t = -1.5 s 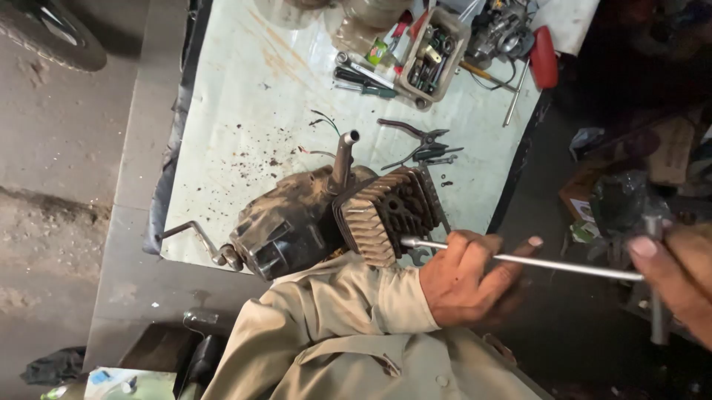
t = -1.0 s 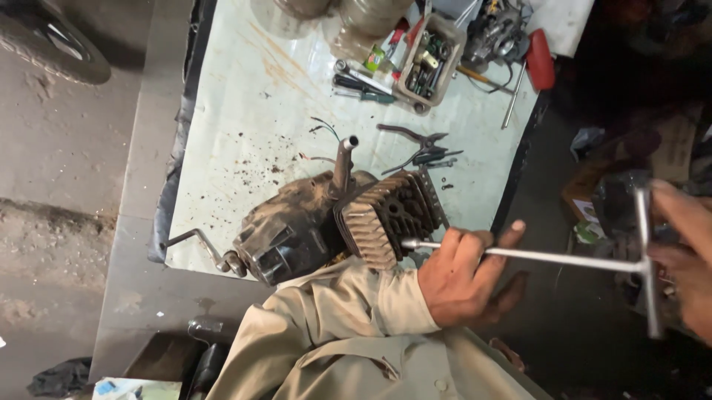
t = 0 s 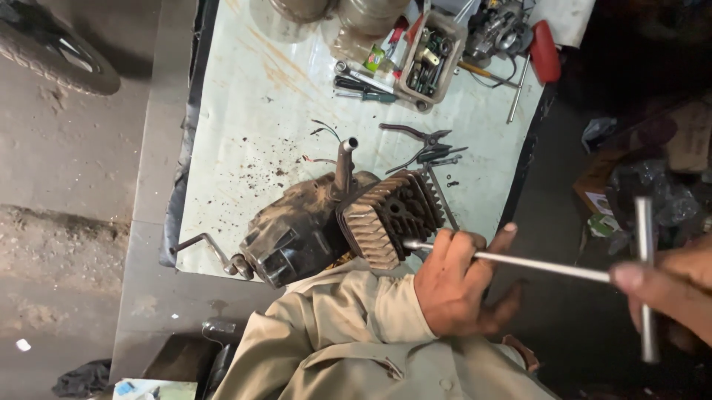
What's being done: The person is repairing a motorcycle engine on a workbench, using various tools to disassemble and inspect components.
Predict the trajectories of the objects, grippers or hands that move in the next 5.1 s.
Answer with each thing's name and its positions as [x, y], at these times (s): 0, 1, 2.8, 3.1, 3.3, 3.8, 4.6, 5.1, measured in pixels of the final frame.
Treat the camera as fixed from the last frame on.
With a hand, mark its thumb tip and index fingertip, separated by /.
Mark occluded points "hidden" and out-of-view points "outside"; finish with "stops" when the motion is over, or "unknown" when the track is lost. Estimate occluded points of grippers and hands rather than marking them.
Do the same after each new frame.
T-handle socket wrench: [545, 266] [555, 276] [536, 256] [509, 258] [504, 236] [515, 246] [513, 259] [512, 255]
left hand: [512, 285]/[507, 229] [516, 301]/[516, 255] [523, 287]/[511, 221] [522, 284]/[513, 222] [512, 272]/[506, 213] [507, 276]/[511, 221] [504, 276]/[513, 236] [502, 284]/[515, 241]
right hand: [624, 293]/[635, 297] [656, 268]/[654, 282] unknown

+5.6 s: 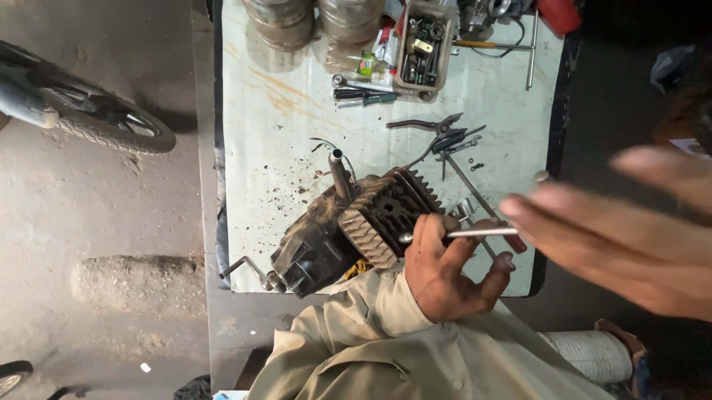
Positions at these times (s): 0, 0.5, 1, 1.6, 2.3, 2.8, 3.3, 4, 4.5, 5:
T-handle socket wrench: [489, 232] [500, 237] [480, 224] [465, 220] [474, 214] [473, 212] [478, 216] [477, 208] [470, 214] [507, 251]
left hand: [502, 260]/[493, 223] [504, 261]/[496, 233] [502, 249]/[487, 195] [493, 242]/[460, 184] [510, 237]/[478, 182] [504, 240]/[480, 187] [500, 235]/[465, 183] [507, 249]/[475, 185] [502, 250]/[473, 193] [514, 275]/[518, 237]
right hand: [578, 252]/[532, 210] [520, 211]/[518, 221] [573, 252]/[532, 230] [573, 241]/[526, 224] unknown

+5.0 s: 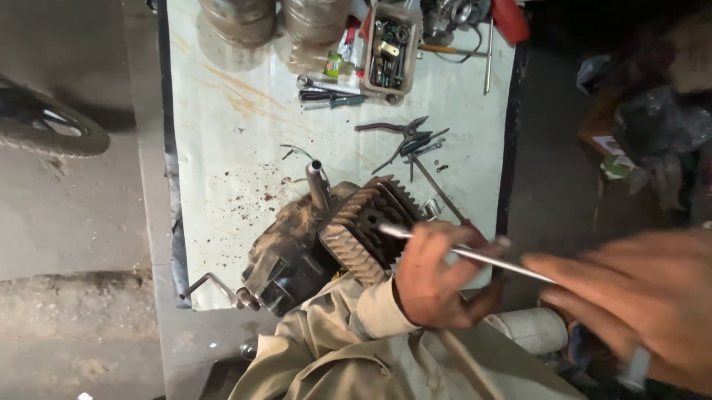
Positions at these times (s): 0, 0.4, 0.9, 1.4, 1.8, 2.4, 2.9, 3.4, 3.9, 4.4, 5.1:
T-handle socket wrench: [501, 264] [516, 231] [406, 170] [398, 164] stops
small dark bolt: hidden hidden hidden hidden hidden [405, 198] [432, 209] [456, 278] [424, 304] [347, 226] [366, 217]
left hand: [496, 276]/[501, 241] [475, 260]/[470, 246] [379, 205]/[375, 194] [387, 213]/[386, 204] [392, 210]/[392, 210] [414, 198]/[412, 192] [440, 214]/[440, 202] [461, 295]/[457, 282] [421, 320]/[425, 305] [343, 230]/[338, 215] [368, 225]/[364, 209]
right hand: [562, 314]/[531, 269] [561, 223]/[565, 206] [438, 164]/[439, 156] [436, 170]/[437, 165] [434, 173]/[439, 169] [426, 175]/[431, 173] [459, 194]/[449, 196] [461, 267]/[454, 264] [434, 299]/[427, 291] [493, 270]/[484, 263] [497, 251]/[489, 245]

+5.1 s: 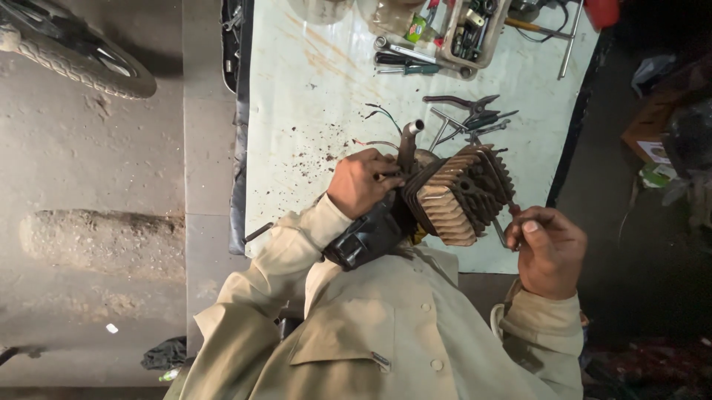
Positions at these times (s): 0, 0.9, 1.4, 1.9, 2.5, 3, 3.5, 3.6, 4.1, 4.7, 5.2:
right hand: [531, 224]/[522, 218] [526, 220]/[517, 217] [519, 218]/[512, 217] [522, 217]/[515, 212] [531, 211]/[522, 209] [546, 128]/[540, 129] [428, 164]/[419, 156] [425, 164]/[418, 158] [421, 163]/[410, 156] [423, 165]/[415, 155] [425, 161]/[416, 155]

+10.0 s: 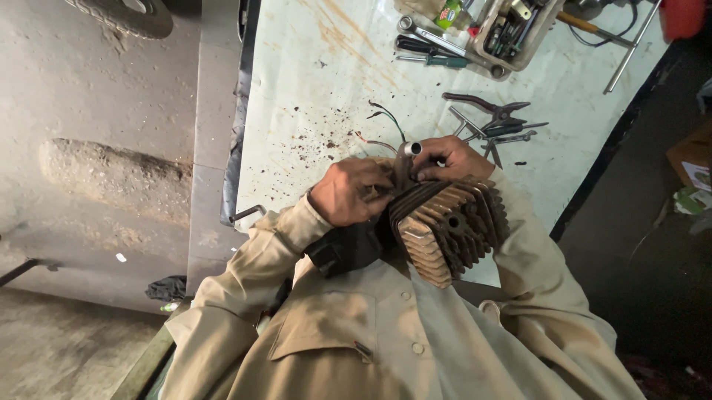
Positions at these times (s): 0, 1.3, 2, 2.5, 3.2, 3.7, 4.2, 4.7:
T-handle socket wrench: [462, 122] [462, 122] [462, 122] [508, 151] [624, 223] [565, 260] [472, 225] [467, 215]
open-ended steel spanner: hidden [466, 236] [440, 243] [431, 246] hidden hidden hidden hidden
left hand: [385, 201]/[388, 187] [387, 248]/[383, 231] [445, 295]/[438, 282] [436, 305]/[429, 294] [490, 326]/[508, 304] [506, 312]/[467, 213] [505, 291]/[490, 207] [504, 280]/[483, 228]
right hand: [422, 178]/[415, 172] [467, 190]/[465, 189] [402, 150]/[401, 150] [449, 92]/[448, 89] outside/[689, 228] outside [568, 228]/[555, 208] [564, 218]/[538, 201]

